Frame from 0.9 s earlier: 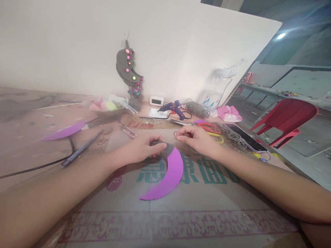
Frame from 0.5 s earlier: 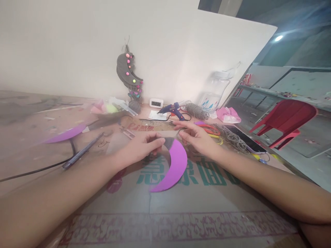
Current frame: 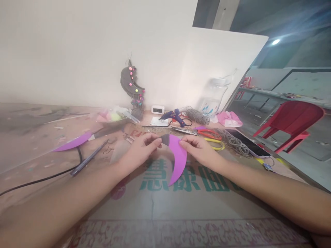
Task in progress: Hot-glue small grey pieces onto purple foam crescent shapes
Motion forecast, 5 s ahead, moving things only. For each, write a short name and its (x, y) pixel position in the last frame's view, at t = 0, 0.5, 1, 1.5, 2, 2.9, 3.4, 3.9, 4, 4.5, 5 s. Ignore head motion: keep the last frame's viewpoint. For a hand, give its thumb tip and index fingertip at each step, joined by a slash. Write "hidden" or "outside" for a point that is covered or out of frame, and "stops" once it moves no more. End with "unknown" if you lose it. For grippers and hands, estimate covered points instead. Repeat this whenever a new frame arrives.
purple foam crescent with grey-wrapped end: (179, 154) (181, 160) (183, 162) (182, 172) (182, 173) (181, 170) (178, 152) (181, 136) (180, 137) (180, 160) (181, 163)
left hand: (164, 139)/(162, 144) (168, 144)/(166, 155) (167, 147)/(162, 156) (170, 152)/(165, 159) (171, 153)/(168, 160) (170, 151)/(165, 159) (162, 139)/(158, 148) (157, 132)/(155, 131) (159, 133)/(157, 132) (163, 141)/(157, 154) (165, 143)/(160, 155)
right hand: (179, 142)/(185, 150) (178, 146)/(185, 155) (181, 140)/(177, 136) (177, 148)/(177, 149) (177, 145)/(181, 156) (176, 147)/(178, 150) (184, 135)/(182, 139) (181, 143)/(186, 144) (180, 143)/(187, 145) (187, 132)/(188, 138) (180, 143)/(178, 138)

